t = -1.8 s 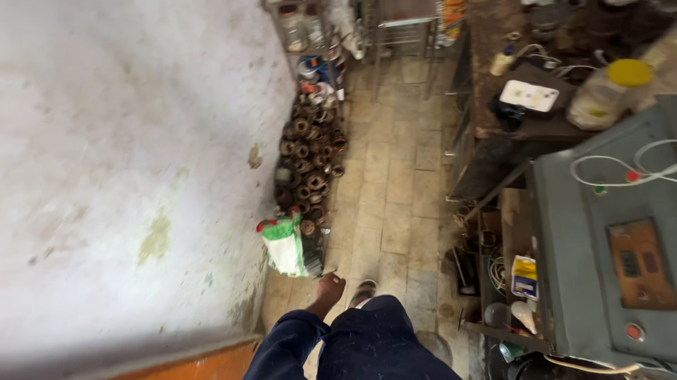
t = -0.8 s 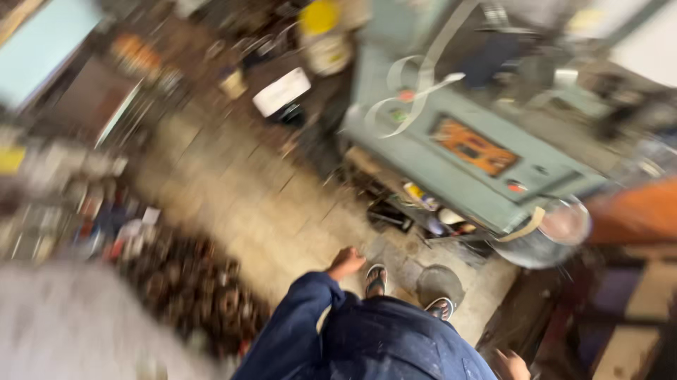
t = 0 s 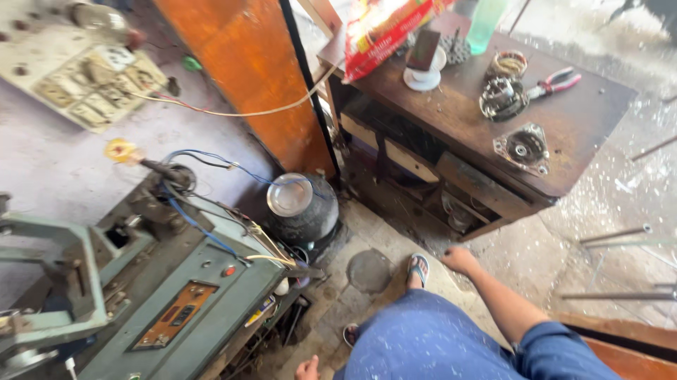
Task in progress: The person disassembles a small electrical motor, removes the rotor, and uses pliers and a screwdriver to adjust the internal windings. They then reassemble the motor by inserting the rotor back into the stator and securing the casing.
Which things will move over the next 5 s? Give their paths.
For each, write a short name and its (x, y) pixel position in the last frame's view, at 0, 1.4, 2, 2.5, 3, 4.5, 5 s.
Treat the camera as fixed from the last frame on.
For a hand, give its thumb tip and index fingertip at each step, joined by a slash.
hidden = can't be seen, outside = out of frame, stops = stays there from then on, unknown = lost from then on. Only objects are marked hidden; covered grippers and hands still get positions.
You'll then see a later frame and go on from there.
triangular metal motor housing: (524, 148) (524, 148) (539, 155) (580, 148) (590, 137) stops
copper-wound stator with lead wires: (508, 66) (508, 66) (508, 66) (508, 66) (508, 66) (508, 66) (524, 67)
left hand: (318, 339)/(315, 350) (359, 179)/(354, 185) (361, 173)/(354, 178) (377, 167)/(370, 172) (375, 194)/(369, 199) (470, 134)/(468, 122) (468, 129)/(467, 122)
right hand: (434, 256)/(441, 251) (502, 166)/(492, 169) (525, 186)/(521, 187) (567, 173)/(561, 174) (570, 165)/(545, 171) (553, 89)/(562, 89) (496, 81)/(519, 77)

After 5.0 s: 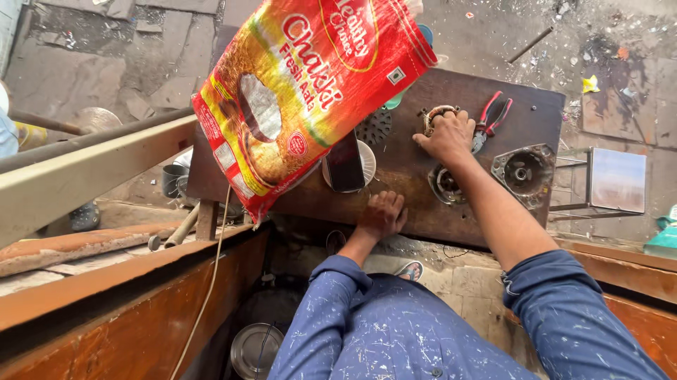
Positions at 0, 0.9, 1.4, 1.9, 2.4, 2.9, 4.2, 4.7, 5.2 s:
triangular metal motor housing: (524, 174) (524, 174) (524, 174) (524, 174) (524, 174) (524, 174) (524, 174) (524, 178) (539, 228)
copper-wound stator with lead wires: (439, 120) (497, 149) (489, 216) (502, 225) (545, 239) (529, 235) (487, 215) stops
left hand: (406, 208)/(401, 199) (406, 210)/(399, 205) (402, 206)/(397, 196) (424, 228)/(418, 218) (556, 272)/(563, 238) (540, 281)/(548, 280) (522, 170)/(514, 145) (513, 164)/(503, 154) (504, 222)/(500, 212)
right hand: (411, 139)/(432, 122) (515, 156)/(504, 149) (467, 233)/(482, 225) (558, 226)/(569, 214) outside outside outside (646, 309)/(644, 301) (589, 256)/(574, 253)

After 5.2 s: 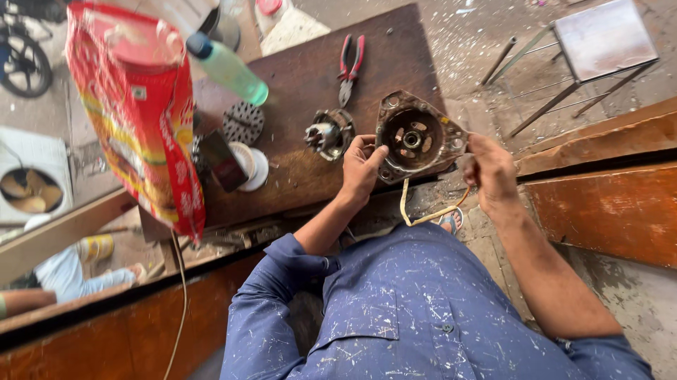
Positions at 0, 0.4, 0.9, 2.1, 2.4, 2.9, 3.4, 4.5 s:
triangular metal motor housing: (415, 137) (370, 171) (334, 187) (330, 194) (331, 192) (331, 183) (333, 182) (337, 181)
left hand: (385, 147)/(382, 139) (333, 157)/(370, 152) (299, 184)/(336, 167) (298, 189)/(341, 177) (299, 187)/(344, 175) (299, 179)/(345, 171) (302, 178)/(342, 169) (310, 176)/(348, 166)
right hand: (476, 141)/(464, 144) (406, 152)/(403, 161) (391, 156)/(383, 152) (358, 190)/(338, 196) (359, 186)/(342, 191) (355, 201)/(337, 202) (343, 211)/(334, 204) (361, 211)/(337, 213)

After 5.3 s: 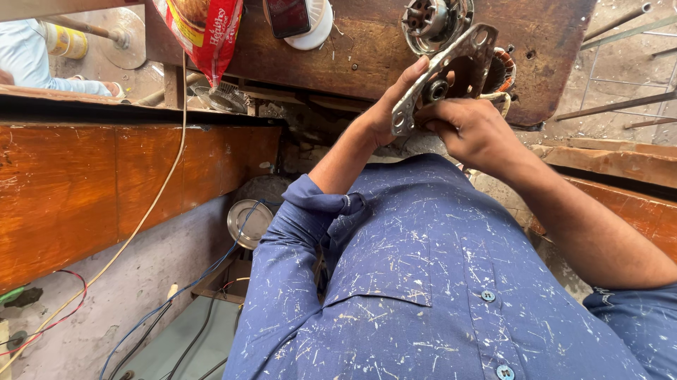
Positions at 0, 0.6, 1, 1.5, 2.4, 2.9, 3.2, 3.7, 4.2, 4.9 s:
triangular metal motor housing: (444, 82) (440, 83) (438, 80) (422, 63) (439, 46) (462, 71) (455, 70) (474, 79) (466, 80) (474, 83)
left hand: (417, 61)/(452, 75) (414, 61)/(449, 75) (410, 56)/(449, 67) (378, 51)/(420, 43) (398, 31)/(435, 25) (439, 59)/(470, 63) (436, 51)/(463, 60) (455, 66)/(478, 84) (452, 62)/(474, 74) (462, 60)/(484, 81)
right hand: (435, 125)/(420, 116) (442, 121)/(431, 111) (448, 119)/(431, 115) (430, 135)/(446, 116) (485, 127)/(509, 92) (474, 117)/(441, 102) (468, 116)/(438, 100) (451, 119)/(456, 129) (454, 130)/(442, 120) (474, 128)/(454, 121)

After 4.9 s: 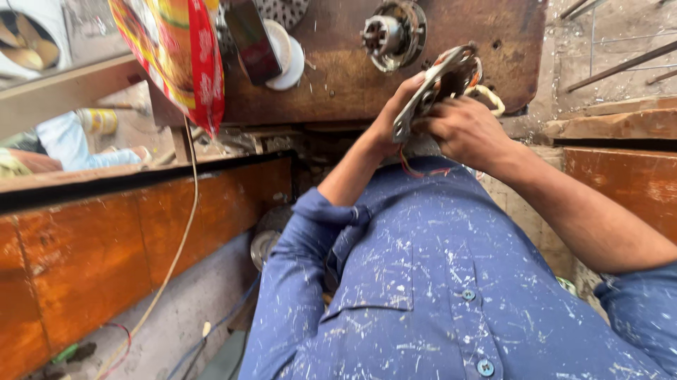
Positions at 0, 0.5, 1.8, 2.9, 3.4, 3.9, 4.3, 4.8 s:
triangular metal motor housing: (434, 89) (423, 105) (413, 116) (437, 84) stops
copper-wound stator with lead wires: (472, 72) (472, 72) (475, 74) (530, 59) (534, 53) (520, 69) (517, 77) (505, 88)
left hand: (417, 71)/(443, 84) (403, 92)/(430, 101) (374, 104)/(420, 125) (426, 116)/(425, 112) (422, 114)/(422, 114) stops
right hand: (443, 130)/(423, 127) (448, 136)/(433, 126) (456, 106)/(508, 49) (494, 95)/(582, 21) (504, 87)/(551, 27) (501, 117)/(542, 32) (501, 122)/(541, 40) (496, 128)/(528, 48)

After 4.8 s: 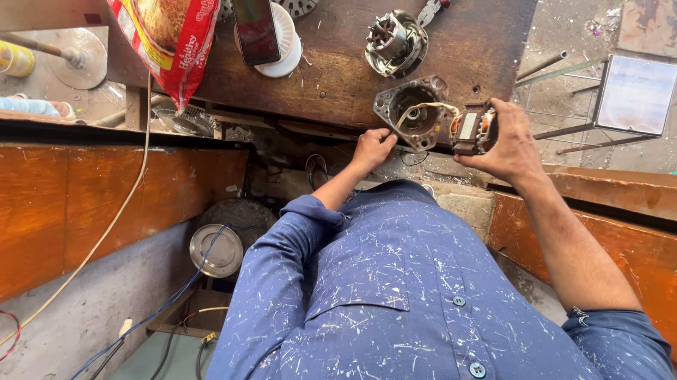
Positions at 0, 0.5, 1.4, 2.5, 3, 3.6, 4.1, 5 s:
triangular metal motor housing: (413, 113) (410, 113) (407, 112) (405, 113) (403, 111) (399, 110) (400, 109) (393, 116)
copper-wound stator with lead wires: (474, 129) (465, 125) (450, 115) (433, 118) (426, 117) (412, 118) (407, 117) (404, 121)
left hand: (398, 133)/(397, 138) (392, 128)/(388, 131) (382, 125)/(380, 109) (382, 124)/(381, 117) (385, 124)/(382, 117) (385, 122)/(383, 118) (385, 124)/(383, 114) (387, 92)/(386, 83)
right hand: (459, 162)/(496, 99) (456, 158)/(482, 93) (454, 147)/(454, 86) (440, 147)/(435, 88) (432, 147)/(425, 91) (424, 144)/(409, 93) (422, 141)/(401, 96) (417, 148)/(402, 103)

